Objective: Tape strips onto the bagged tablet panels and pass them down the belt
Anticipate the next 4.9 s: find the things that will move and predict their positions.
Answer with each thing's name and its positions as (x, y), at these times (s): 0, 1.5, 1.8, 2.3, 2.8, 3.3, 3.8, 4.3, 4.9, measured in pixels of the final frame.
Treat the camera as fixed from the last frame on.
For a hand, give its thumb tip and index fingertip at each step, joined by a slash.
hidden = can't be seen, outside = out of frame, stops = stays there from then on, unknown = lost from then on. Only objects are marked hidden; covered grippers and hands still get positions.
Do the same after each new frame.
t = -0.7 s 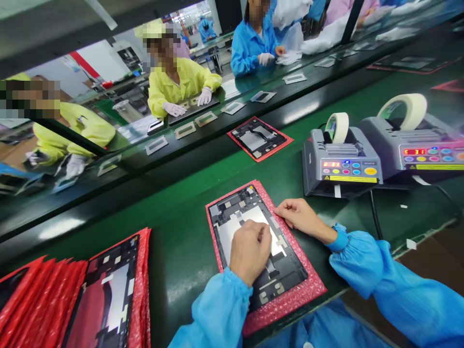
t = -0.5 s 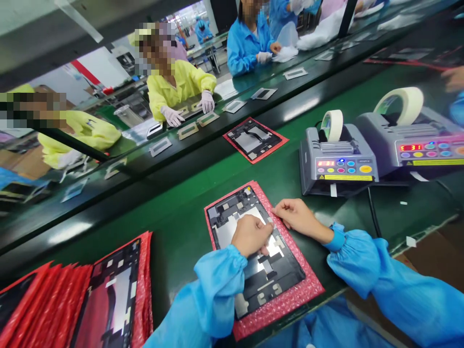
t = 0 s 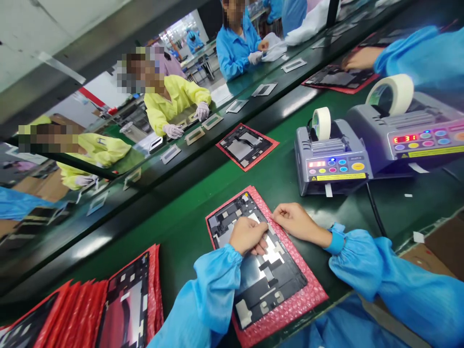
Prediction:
tablet panel on red bubble bag: (246, 147) (236, 151) (245, 208) (255, 261) stops
small white tape strip: (328, 190) (328, 190) (328, 190) (328, 190) (330, 191) (232, 217) (236, 214) hidden hidden
left hand: (270, 227)/(267, 239) (220, 158)/(223, 161) (219, 217)/(219, 215) (234, 299)/(225, 281) unknown
right hand: (275, 217)/(276, 222) (273, 208)/(279, 216) (286, 205)/(286, 225) (307, 254)/(317, 267) (330, 200)/(329, 204) (235, 230)/(244, 231) (240, 227)/(247, 227) (315, 204)/(317, 206) (332, 199)/(340, 210)

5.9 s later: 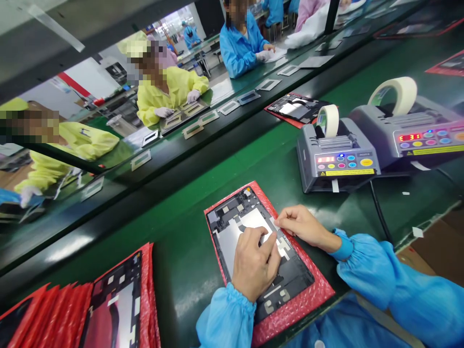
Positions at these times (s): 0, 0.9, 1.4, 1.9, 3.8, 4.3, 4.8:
tablet panel on red bubble bag: (262, 256) (262, 256) (262, 256) (262, 256) (252, 261) outside outside
left hand: (274, 247)/(279, 234) (276, 245)/(279, 228) (276, 246)/(279, 230) (268, 227)/(268, 235) (229, 261)/(226, 242) outside unknown
right hand: (274, 223)/(282, 228) (275, 224)/(279, 231) (273, 219)/(277, 224) (273, 209)/(277, 215) (267, 226)/(266, 207) (98, 340)/(115, 326) (110, 342)/(143, 317)

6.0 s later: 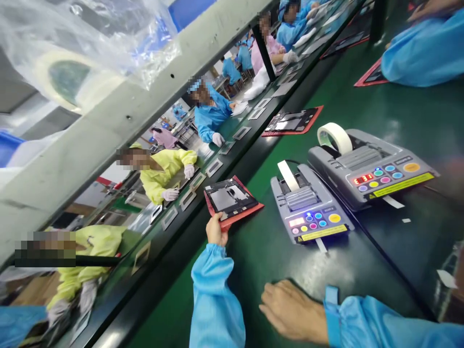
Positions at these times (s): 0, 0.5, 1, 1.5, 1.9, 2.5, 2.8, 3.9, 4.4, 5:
tablet panel on red bubble bag: (232, 200) (265, 336) outside stops
small white tape strip: (321, 246) (321, 246) (324, 248) (266, 307) (255, 300) (250, 290) hidden hidden hidden hidden
small white tape strip: hidden hidden hidden (322, 260) (322, 260) (322, 260) (322, 260) (295, 310) (296, 313) (294, 314)
left hand: (223, 212)/(224, 211) outside outside (282, 336)/(269, 308) (281, 334)/(265, 306) (283, 337)/(270, 301) (282, 340)/(270, 303) outside/(302, 337) outside/(301, 337) outside/(304, 325)
right hand: (265, 306)/(269, 309) (304, 312)/(297, 295) (327, 254)/(332, 256) (270, 312)/(279, 310) (262, 303)/(266, 305) (251, 288)/(261, 286) (295, 281)/(300, 276) (298, 310)/(304, 320) (301, 314)/(309, 326) (297, 310)/(302, 320)

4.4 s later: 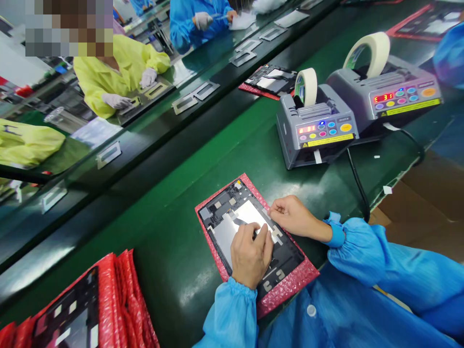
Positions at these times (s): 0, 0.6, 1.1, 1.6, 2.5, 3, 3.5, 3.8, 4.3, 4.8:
tablet panel on red bubble bag: (270, 81) (270, 81) (270, 81) (270, 81) (267, 76) (257, 74) (238, 132) (243, 189) (240, 263) (241, 270)
left hand: (267, 237)/(269, 226) (272, 232)/(273, 220) (266, 223)/(268, 228) (268, 213)/(265, 227) (258, 106)/(255, 112) (242, 95)/(237, 101) (211, 153)/(201, 153) (216, 225)/(202, 219) (225, 289)/(211, 270) (219, 297)/(213, 283)
right hand: (273, 213)/(277, 220) (271, 209)/(272, 217) (266, 207)/(271, 211) (269, 205)/(271, 211) unknown

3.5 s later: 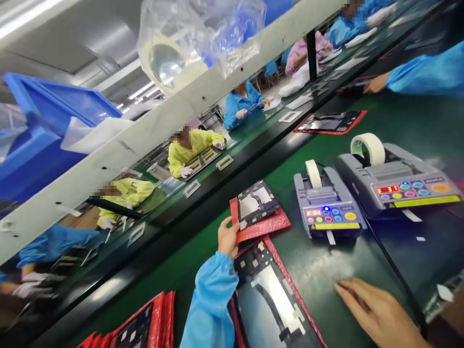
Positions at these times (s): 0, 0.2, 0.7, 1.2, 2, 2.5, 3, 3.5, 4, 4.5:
tablet panel on red bubble bag: (257, 210) (255, 269) (266, 329) (266, 341) (278, 326) stops
small white tape strip: (331, 238) (331, 238) (331, 238) (331, 238) (321, 251) (256, 274) (257, 267) hidden hidden hidden
small white tape strip: hidden hidden hidden hidden hidden (328, 243) (328, 243) (328, 243) (331, 240) (288, 283)
left hand: (240, 217)/(233, 215) (238, 291)/(228, 279) outside/(232, 341) outside (281, 346)/(278, 317) (274, 312)/(265, 289) (274, 313)/(267, 288) (276, 309)/(270, 282) (273, 308)/(269, 283) (291, 314)/(292, 297)
right hand: (340, 291)/(334, 286) (289, 258)/(290, 253) (301, 318)/(300, 281) (303, 338)/(299, 315) (322, 258)/(325, 260) (258, 283)/(267, 283) (263, 280)/(268, 281) (304, 258)/(308, 258) (334, 237)/(346, 248) (294, 284)/(297, 288)

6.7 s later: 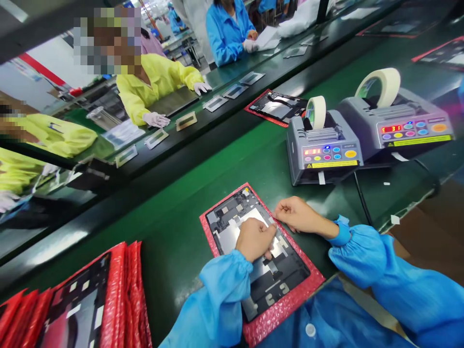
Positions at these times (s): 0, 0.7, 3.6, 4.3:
left hand: (276, 224)/(272, 243) (267, 223)/(266, 238) unknown

